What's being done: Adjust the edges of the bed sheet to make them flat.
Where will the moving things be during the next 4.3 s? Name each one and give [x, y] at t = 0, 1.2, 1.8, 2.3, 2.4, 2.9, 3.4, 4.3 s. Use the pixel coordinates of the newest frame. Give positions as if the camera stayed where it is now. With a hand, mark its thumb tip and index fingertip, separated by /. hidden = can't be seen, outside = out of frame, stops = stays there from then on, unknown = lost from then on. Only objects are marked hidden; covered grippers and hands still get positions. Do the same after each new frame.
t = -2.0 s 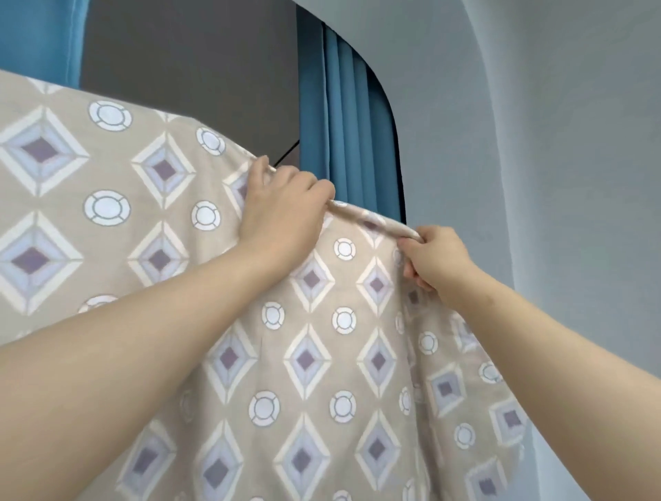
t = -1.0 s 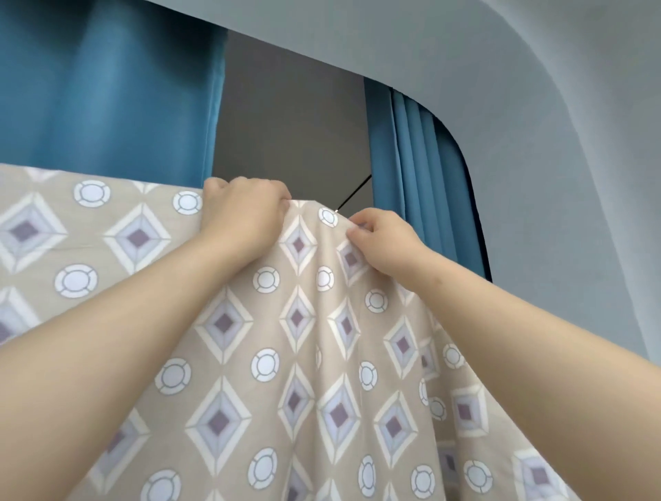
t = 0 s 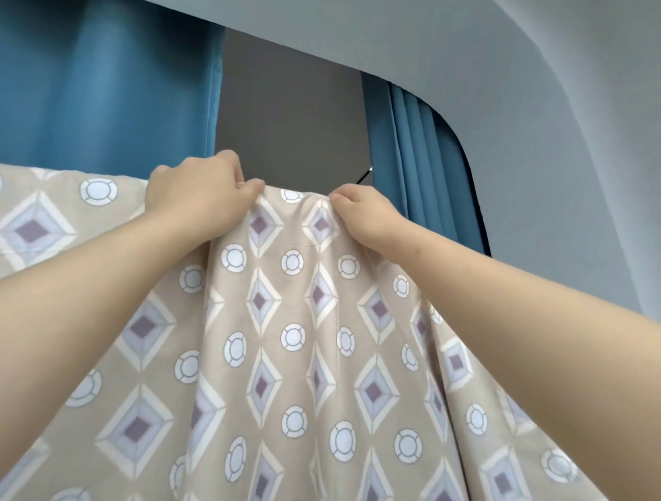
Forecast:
beige diamond-patterned bed sheet: [284, 346] [317, 344] [203, 333] [158, 330] [140, 331] [71, 331] outside outside
left hand: [250, 171]/[230, 184] [319, 183]/[318, 175] [194, 165]/[178, 188] [157, 161]/[154, 189] [115, 153]/[112, 186] outside outside outside
right hand: [337, 193]/[326, 207] [449, 241]/[426, 231] [236, 174]/[247, 201] [176, 171]/[191, 204] [178, 170]/[192, 197] [193, 177]/[197, 208] outside outside

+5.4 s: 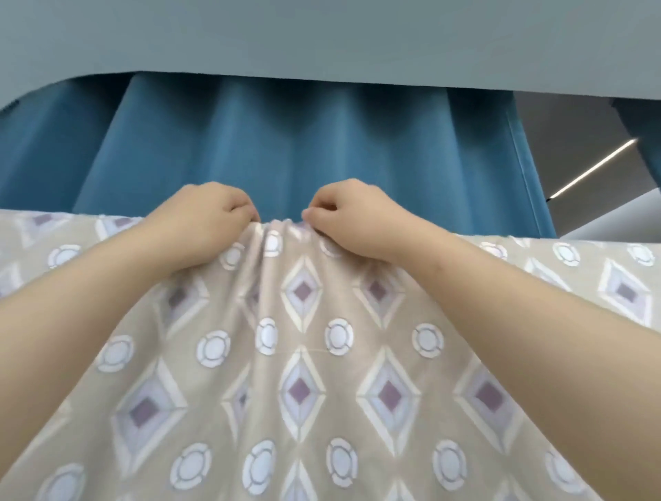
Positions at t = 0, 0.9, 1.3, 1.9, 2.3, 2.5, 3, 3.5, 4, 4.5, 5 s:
beige diamond-patterned bed sheet: [320, 356] [127, 356] [44, 359] outside outside outside outside outside outside outside outside
left hand: [250, 200]/[261, 222] [81, 191]/[98, 208] outside/[16, 210] outside outside outside outside outside outside outside outside
right hand: [302, 206]/[304, 220] [138, 195]/[153, 214] [54, 215]/[54, 226] outside outside outside outside outside outside outside outside

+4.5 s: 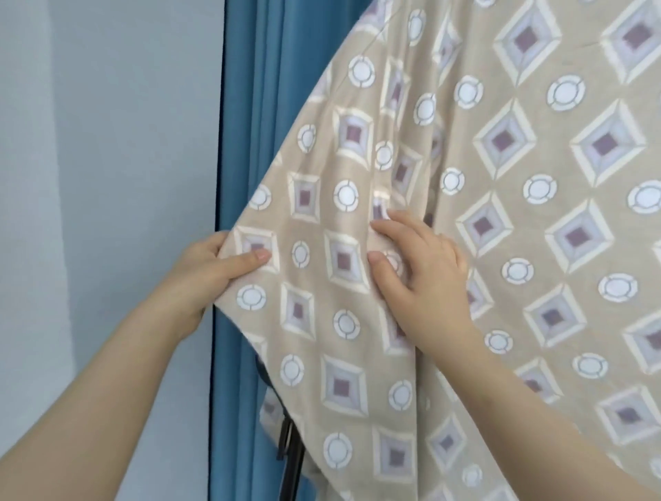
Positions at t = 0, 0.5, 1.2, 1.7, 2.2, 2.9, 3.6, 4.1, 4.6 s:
beige diamond-patterned bed sheet: [485, 248] [461, 309] [413, 302] [426, 320] [399, 340] [374, 354] [159, 335] [70, 304] outside
left hand: [276, 257]/[268, 243] [255, 328]/[263, 293] [277, 321]/[279, 300] [268, 328]/[274, 308] [272, 331]/[281, 315] [262, 407]/[255, 411] [118, 363]/[133, 325] [55, 347]/[30, 318] outside
right hand: [373, 252]/[366, 223] [347, 377]/[347, 322] [297, 379]/[301, 339] [297, 387]/[306, 350] [234, 449]/[282, 353] [298, 447]/[299, 404] [145, 410]/[150, 436] [93, 357]/[83, 392] outside/[42, 313]

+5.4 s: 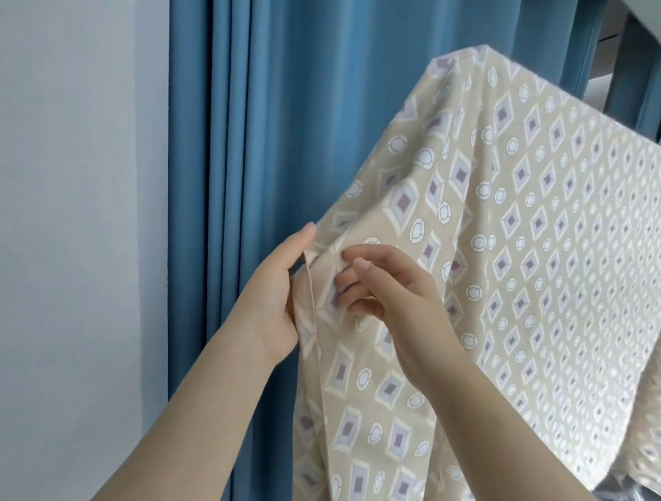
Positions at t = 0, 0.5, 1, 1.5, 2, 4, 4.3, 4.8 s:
beige diamond-patterned bed sheet: [485, 269] [501, 242] [473, 206] [454, 182] [401, 207] [465, 202] [471, 196] [480, 200]
left hand: [326, 232]/[355, 250] [312, 166]/[339, 169] [250, 30]/[259, 23] [231, 9]/outside outside [406, 136]/[418, 158] [441, 108]/[450, 123] [442, 117]/[451, 104]
right hand: [357, 270]/[339, 262] [363, 167]/[357, 159] [334, 123]/[327, 110] [323, 107]/[316, 95] [283, 29]/outside [418, 65]/[413, 81] [438, 58]/[419, 43] [445, 53]/[430, 43]

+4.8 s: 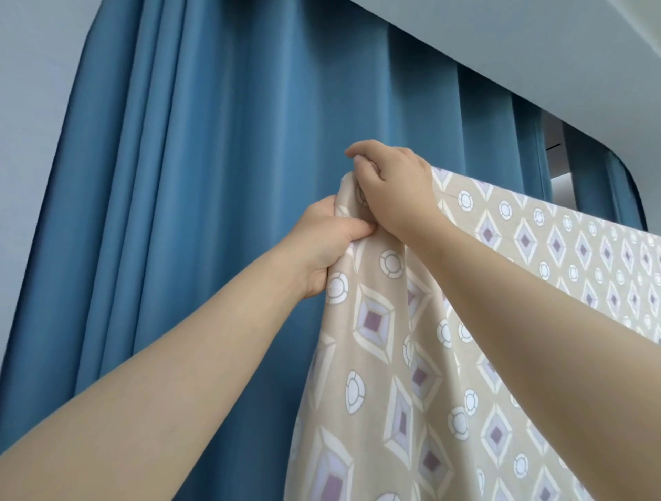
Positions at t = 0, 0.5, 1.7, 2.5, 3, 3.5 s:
beige diamond-patterned bed sheet: [460, 346] [487, 418] [551, 491] outside outside outside
left hand: [374, 229]/[381, 212] [371, 298]/[381, 271] outside outside outside outside
right hand: [361, 154]/[344, 146] [395, 237]/[374, 210] outside/[403, 457] outside outside outside

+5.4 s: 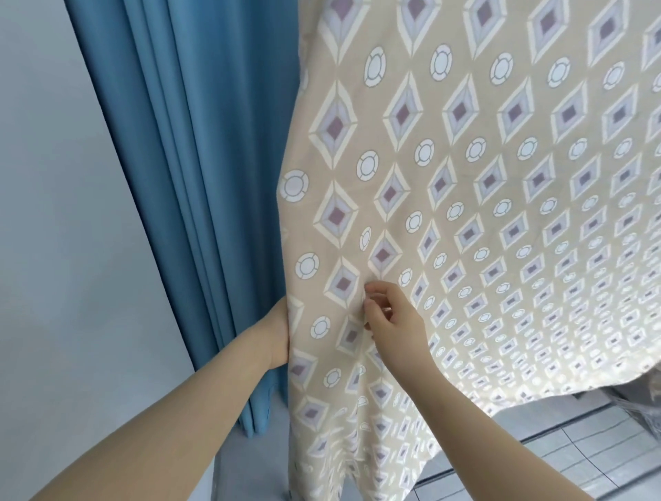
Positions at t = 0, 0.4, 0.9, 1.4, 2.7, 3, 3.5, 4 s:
beige diamond-patterned bed sheet: [460, 207] [445, 248] [432, 293] [415, 293] [548, 219] [548, 219] [548, 219] outside
left hand: [324, 295]/[319, 318] [302, 366]/[305, 379] [301, 441]/[308, 448] [374, 485]/[382, 487] outside outside outside outside
right hand: [368, 300]/[360, 288] [365, 358]/[360, 344] [366, 429]/[363, 417] [420, 461]/[413, 452] outside outside outside outside

